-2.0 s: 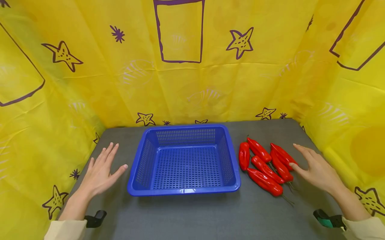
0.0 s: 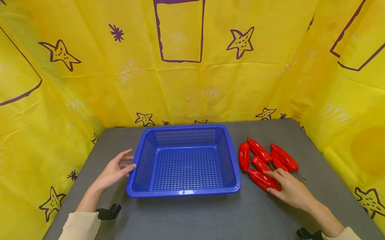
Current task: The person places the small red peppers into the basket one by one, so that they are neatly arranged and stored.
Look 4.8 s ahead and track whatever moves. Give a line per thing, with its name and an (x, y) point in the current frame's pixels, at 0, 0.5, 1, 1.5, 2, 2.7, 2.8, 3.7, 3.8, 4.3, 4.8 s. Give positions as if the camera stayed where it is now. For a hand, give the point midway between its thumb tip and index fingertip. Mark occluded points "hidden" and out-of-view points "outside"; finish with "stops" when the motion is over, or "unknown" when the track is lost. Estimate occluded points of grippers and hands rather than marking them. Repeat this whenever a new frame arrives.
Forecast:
right hand: (265, 184) (266, 184) (267, 183) (267, 182) (268, 181) (268, 180) (270, 179) (283, 180) (282, 179) (279, 178) (278, 178)

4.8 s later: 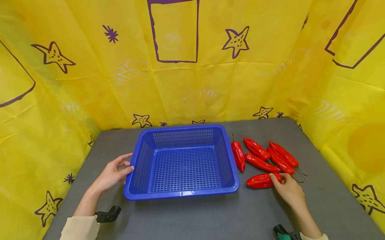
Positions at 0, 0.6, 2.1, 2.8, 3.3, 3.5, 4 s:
red chili pepper: (263, 181) (265, 179) (272, 169) (266, 155) (260, 148) (252, 147) (233, 142)
right hand: (276, 177) (278, 175) (280, 155) (272, 141) (263, 133) (255, 132) (233, 127)

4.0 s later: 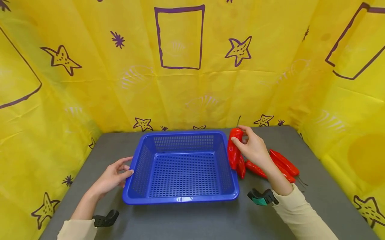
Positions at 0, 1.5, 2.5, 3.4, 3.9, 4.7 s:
red chili pepper: (234, 148) (195, 151) (176, 162) (161, 170) (157, 173) (152, 176)
right hand: (234, 133) (193, 136) (173, 150) (158, 159) (154, 162) (154, 164)

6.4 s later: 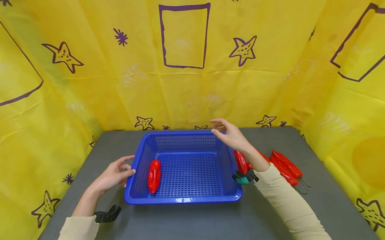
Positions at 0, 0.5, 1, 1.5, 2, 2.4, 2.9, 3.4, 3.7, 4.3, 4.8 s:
red chili pepper: (241, 162) (241, 162) (241, 162) (241, 162) (243, 165) (243, 165) (243, 164) (242, 164) (242, 162) (242, 157) (244, 152)
right hand: (209, 127) (230, 132) (237, 141) (239, 147) (237, 150) (236, 152) (236, 152) (235, 151) (235, 149) (237, 144) (240, 139)

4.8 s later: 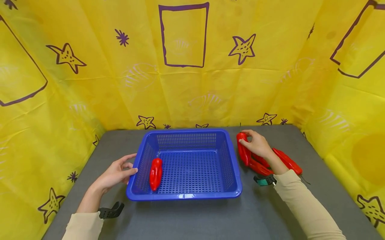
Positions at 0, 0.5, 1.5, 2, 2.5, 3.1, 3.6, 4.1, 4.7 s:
red chili pepper: (243, 149) (245, 141) (233, 134) (218, 137) (209, 142) (198, 149) (192, 155) (186, 160) (178, 165)
right hand: (240, 137) (241, 129) (228, 121) (212, 124) (202, 129) (191, 136) (185, 143) (180, 148) (173, 153)

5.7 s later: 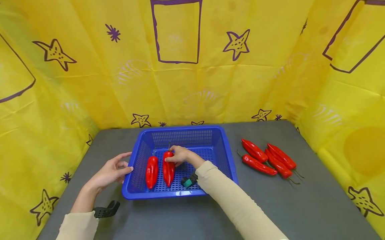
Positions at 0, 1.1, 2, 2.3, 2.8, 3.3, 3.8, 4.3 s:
right hand: (164, 157) (161, 160) (162, 162) (165, 158) (169, 144) (180, 130) (206, 126) (227, 128)

